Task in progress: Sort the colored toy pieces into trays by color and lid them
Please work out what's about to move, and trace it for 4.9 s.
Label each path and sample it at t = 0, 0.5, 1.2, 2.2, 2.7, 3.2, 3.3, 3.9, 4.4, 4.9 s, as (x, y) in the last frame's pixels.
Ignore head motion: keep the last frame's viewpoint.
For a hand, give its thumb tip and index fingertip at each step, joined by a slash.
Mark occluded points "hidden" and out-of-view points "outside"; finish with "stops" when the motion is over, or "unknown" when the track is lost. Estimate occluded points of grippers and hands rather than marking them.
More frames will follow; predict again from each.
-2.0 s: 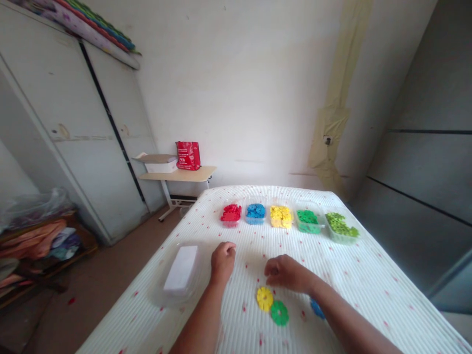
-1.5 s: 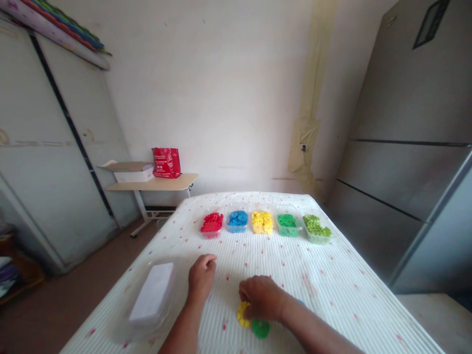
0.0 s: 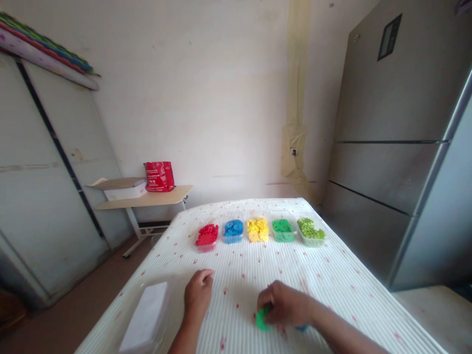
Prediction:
blue toy disc: (302, 327) (302, 327) (299, 318) hidden hidden hidden hidden hidden hidden hidden
clear tray of red pieces: (207, 237) (207, 237) (207, 237) (207, 237) (207, 237) (206, 240) (204, 244) (218, 280) (238, 283) (238, 287)
left hand: (208, 275)/(214, 273) (208, 276)/(214, 273) (299, 319)/(294, 304) unknown
right hand: (272, 321)/(264, 321) (291, 221)/(286, 215) (302, 259)/(298, 262) (301, 259)/(298, 263) (299, 259)/(298, 265) (297, 259)/(297, 264) (297, 259)/(297, 264) (299, 259)/(298, 264) (297, 260)/(295, 253) (300, 260)/(298, 264)

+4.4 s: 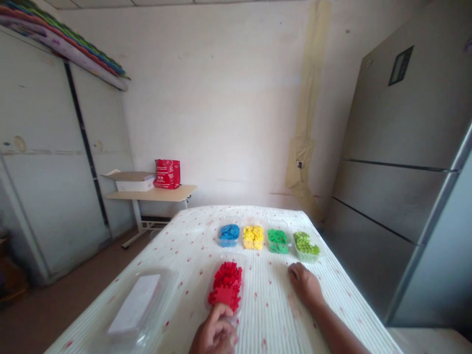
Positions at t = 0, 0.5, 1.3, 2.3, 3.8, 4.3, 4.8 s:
clear lid with label: (136, 304) (136, 304) (145, 297) (143, 287) (227, 284) stops
left hand: (235, 331)/(231, 320) (186, 339)/(194, 329) (151, 322)/(141, 300) (153, 315)/(139, 293) (201, 291)/(204, 294) (202, 287)/(206, 273) (221, 259)/(221, 267)
right hand: (288, 274)/(288, 266) (291, 274)/(289, 278) (290, 275)/(289, 278) (290, 275)/(290, 279) (243, 255)/(239, 252) (241, 258)/(239, 259) (239, 259)/(240, 266)

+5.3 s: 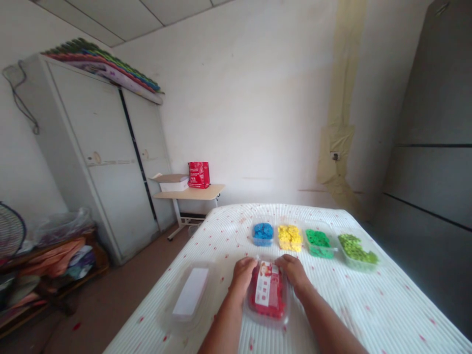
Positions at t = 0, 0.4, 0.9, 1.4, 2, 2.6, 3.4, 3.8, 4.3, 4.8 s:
clear tray of red pieces: (268, 292) (268, 293) (268, 294) (289, 303) (428, 350) (408, 334) stops
clear tray of blue pieces: (263, 233) (263, 233) (263, 233) (263, 233) (263, 233) (263, 233) (260, 244) (263, 282) (263, 295) (263, 315)
clear lid with label: (268, 287) (268, 288) (268, 289) (290, 297) (428, 343) (411, 329) stops
left hand: (257, 261)/(259, 265) (258, 260)/(258, 265) (259, 262)/(258, 268) (266, 264)/(272, 272) (289, 302)/(292, 299) (204, 308)/(192, 282) (200, 312)/(191, 290) (197, 311)/(190, 289) (195, 310)/(188, 288) (199, 310)/(189, 289)
right hand: (277, 261)/(279, 267) (277, 262)/(280, 267) (276, 263)/(278, 266) (296, 277)/(300, 275) (414, 302)/(418, 308) (296, 282)/(290, 262) (268, 262)/(266, 251) (283, 318)/(273, 299) unknown

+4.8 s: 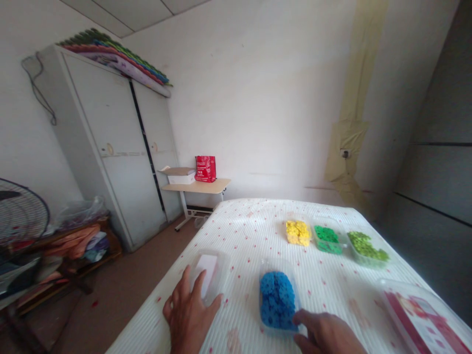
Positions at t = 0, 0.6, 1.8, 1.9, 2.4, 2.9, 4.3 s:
clear lid with label: (206, 272) (206, 276) (198, 272) (196, 269) (213, 266) (262, 283) (278, 292)
left hand: (212, 294)/(202, 274) (208, 290)/(198, 275) (203, 283)/(193, 271) (202, 283)/(193, 271) (214, 282)/(206, 261) (238, 282)/(261, 283) (263, 260)/(260, 266)
right hand: (303, 336)/(292, 328) (303, 333)/(293, 329) (302, 317)/(296, 315) (302, 313)/(296, 312) (295, 281)/(287, 269) (285, 253)/(279, 243) (286, 258)/(289, 265)

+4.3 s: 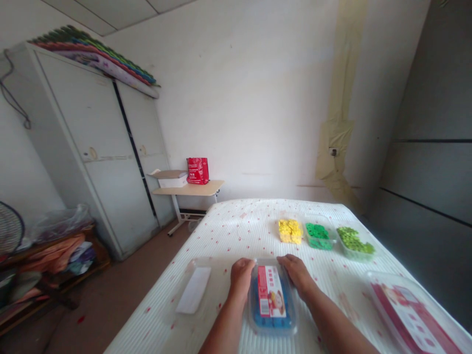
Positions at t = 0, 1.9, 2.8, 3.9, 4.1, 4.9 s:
clear tray of red pieces: (408, 318) (421, 326) (412, 319) (396, 305) stops
clear tray of blue pieces: (271, 299) (311, 305) hidden (341, 303) stops
clear tray of yellow pieces: (290, 231) (290, 231) (290, 231) (275, 227) (258, 228) (230, 235)
clear tray of green pieces: (318, 235) (318, 235) (318, 235) (304, 235) (285, 234) (256, 238)
clear tray of lime pieces: (355, 243) (355, 243) (355, 243) (331, 235) (310, 234) (281, 235)
clear lid with label: (410, 314) (421, 320) (412, 313) (397, 301) stops
clear lid with label: (271, 292) (317, 297) hidden (340, 273) stops
left hand: (255, 261)/(253, 268) (292, 297)/(282, 278) unknown
right hand: (278, 258)/(281, 265) (414, 284)/(413, 280) (402, 292)/(397, 284) (345, 242)/(344, 228) (322, 241)/(323, 226) (299, 280)/(289, 261)

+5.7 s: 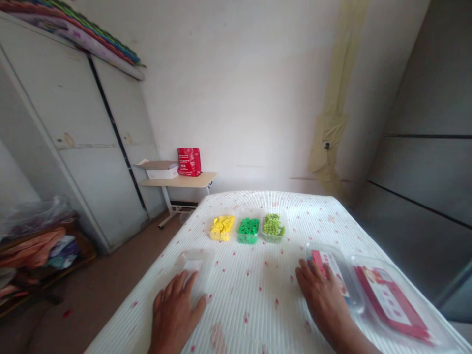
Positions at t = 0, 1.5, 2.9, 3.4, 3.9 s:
clear tray of red pieces: (389, 303) (389, 303) (389, 303) (375, 277) (357, 246)
clear tray of blue pieces: (333, 278) (334, 233) (336, 215) stops
clear lid with label: (390, 298) (390, 298) (390, 298) (376, 271) (358, 241)
clear lid with label: (332, 272) (333, 227) (337, 210) stops
right hand: (309, 281)/(297, 273) (332, 244)/(322, 225) (336, 222)/(338, 209) (365, 289)/(361, 265) (357, 257)/(349, 242)

